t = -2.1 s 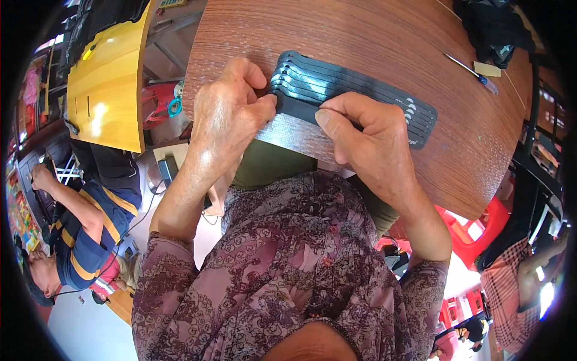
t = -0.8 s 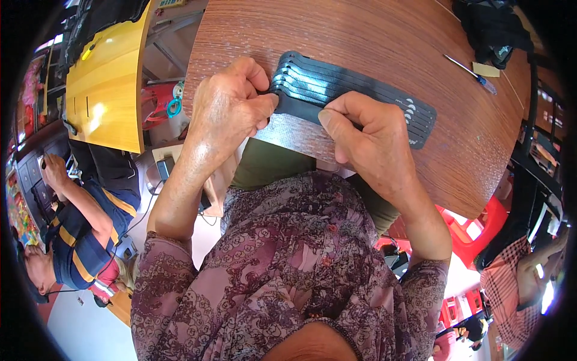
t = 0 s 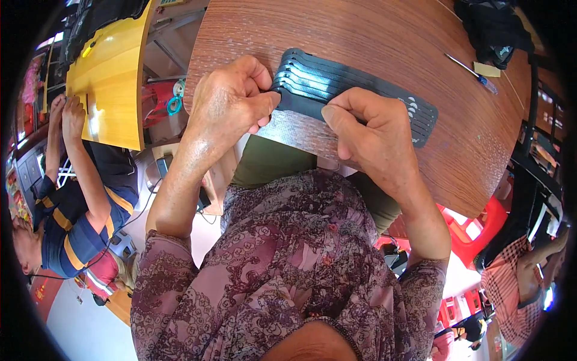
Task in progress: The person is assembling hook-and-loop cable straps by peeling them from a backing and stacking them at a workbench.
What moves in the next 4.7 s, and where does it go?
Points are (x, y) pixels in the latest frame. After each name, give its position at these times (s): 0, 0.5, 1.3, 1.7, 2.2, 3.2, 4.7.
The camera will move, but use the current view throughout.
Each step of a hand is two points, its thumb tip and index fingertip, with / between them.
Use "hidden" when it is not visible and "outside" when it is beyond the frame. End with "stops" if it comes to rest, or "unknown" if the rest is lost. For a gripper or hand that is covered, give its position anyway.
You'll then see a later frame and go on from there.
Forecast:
dark gray hook-and-loop strap with white logo: (316, 110) (275, 130) (268, 132) (320, 119) (324, 109) (308, 134) (259, 129)
left hand: (275, 98)/(266, 93) (274, 96)/(266, 93) (271, 94)/(263, 92) (276, 93)/(268, 88) (276, 95)/(268, 90) (276, 96)/(281, 73) (272, 80)/(281, 75)
right hand: (331, 111)/(335, 124) (273, 149)/(277, 134) (270, 152)/(268, 133) (332, 126)/(323, 115) (340, 113)/(330, 108) (320, 139)/(304, 125) (263, 165)/(258, 143)

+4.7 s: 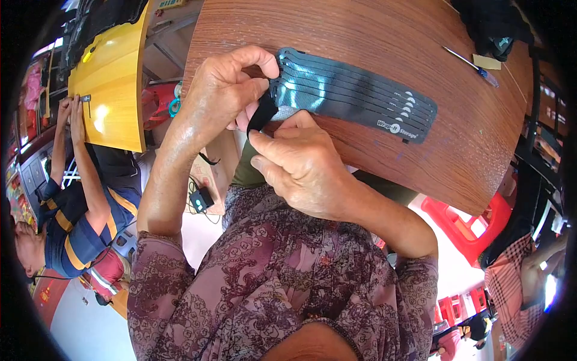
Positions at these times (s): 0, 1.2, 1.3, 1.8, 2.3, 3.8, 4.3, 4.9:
dark gray hook-and-loop strap with white logo: (252, 130) (312, 130) (314, 128) (324, 119) (325, 119) (329, 115) stops
left hand: (265, 81)/(273, 75) (259, 104)/(260, 103) (262, 99)/(261, 104) (266, 97)/(261, 105) (269, 100)/(258, 105) stops
right hand: (257, 166)/(252, 144) (319, 137)/(310, 136) (324, 133)/(315, 133) (331, 122)/(324, 127) (335, 118)/(327, 126) (340, 113)/(332, 121) (340, 112)/(332, 122) (342, 112)/(340, 122)

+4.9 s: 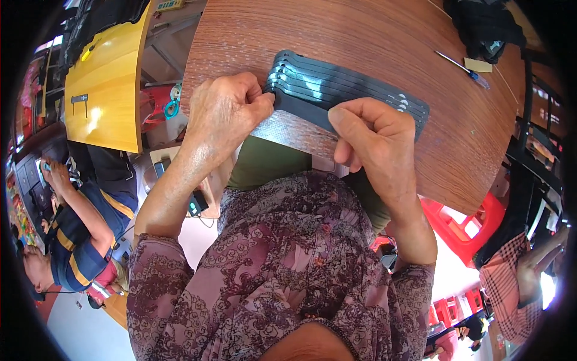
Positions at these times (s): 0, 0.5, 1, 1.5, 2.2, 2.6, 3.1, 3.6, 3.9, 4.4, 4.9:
dark gray hook-and-loop strap with white logo: (326, 118) (341, 120) (344, 122) (346, 122) (346, 121) (343, 121) (343, 121) (345, 120) (342, 120) (343, 119) (347, 122)
left hand: (267, 100)/(254, 106) (266, 99)/(252, 106) (261, 94)/(250, 106) (260, 93)/(248, 106) (256, 93)/(245, 105) stops
right hand: (336, 114)/(334, 125) (398, 140)/(396, 136) (402, 144)/(401, 141) (407, 145)/(412, 136) (411, 145)/(425, 125) (409, 144)/(423, 125) (408, 145)/(421, 127) stops

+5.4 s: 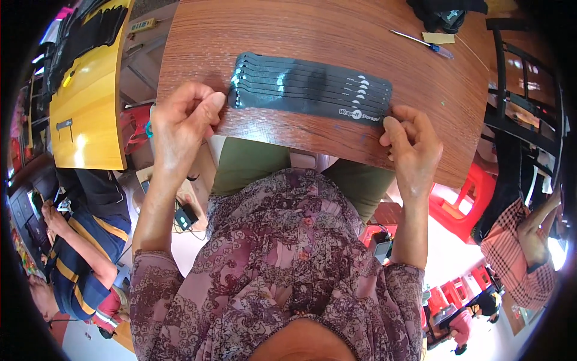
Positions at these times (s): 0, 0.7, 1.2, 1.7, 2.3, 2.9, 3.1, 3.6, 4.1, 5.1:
dark gray hook-and-loop strap with white logo: (308, 106) (322, 109) stops
left hand: (220, 96)/(215, 102) (285, 151)/(276, 73) (267, 147)/(260, 80) (293, 53)/(295, 30) outside outside (457, 21)/outside (453, 4)/outside (455, 1)/outside outside
right hand: (390, 123)/(398, 110) (344, 153)/(386, 102) (322, 154)/(359, 102) (382, 129)/(412, 110) (381, 133)/(408, 110) (377, 135)/(407, 111) unknown

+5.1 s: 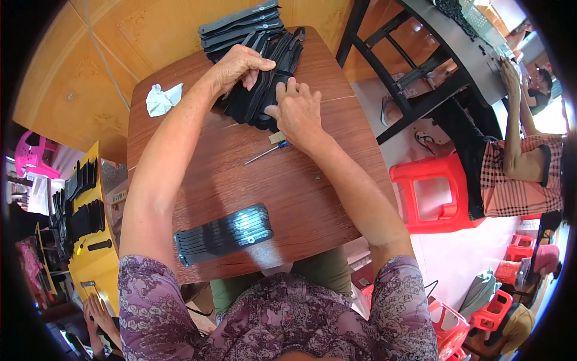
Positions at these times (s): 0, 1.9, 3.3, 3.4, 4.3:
bundle of black hook-and-loop straps: (262, 79) (260, 89) stops
left hand: (275, 65)/(258, 71) (280, 69)/(263, 66) (278, 66)/(267, 57) (281, 64)/(271, 56) (283, 53)/(278, 49)
right hand: (269, 109)/(282, 91) (285, 58)/(289, 39) (283, 60)/(287, 46) (283, 62)/(288, 47) (287, 65)/(289, 46)

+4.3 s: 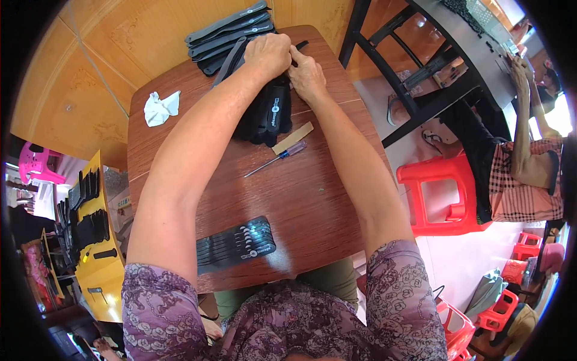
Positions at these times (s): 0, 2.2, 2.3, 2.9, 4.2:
bundle of black hook-and-loop straps: (263, 96) (273, 100) (273, 100) (274, 96) (264, 117)
left hand: (282, 55)/(277, 51) (270, 70)/(282, 62) (272, 69)/(281, 62) (266, 70)/(282, 58) (265, 65)/(272, 58)
right hand: (287, 68)/(288, 47) (283, 59)/(303, 63) (283, 59)/(303, 63) (284, 56)/(292, 59) (292, 71)/(298, 51)

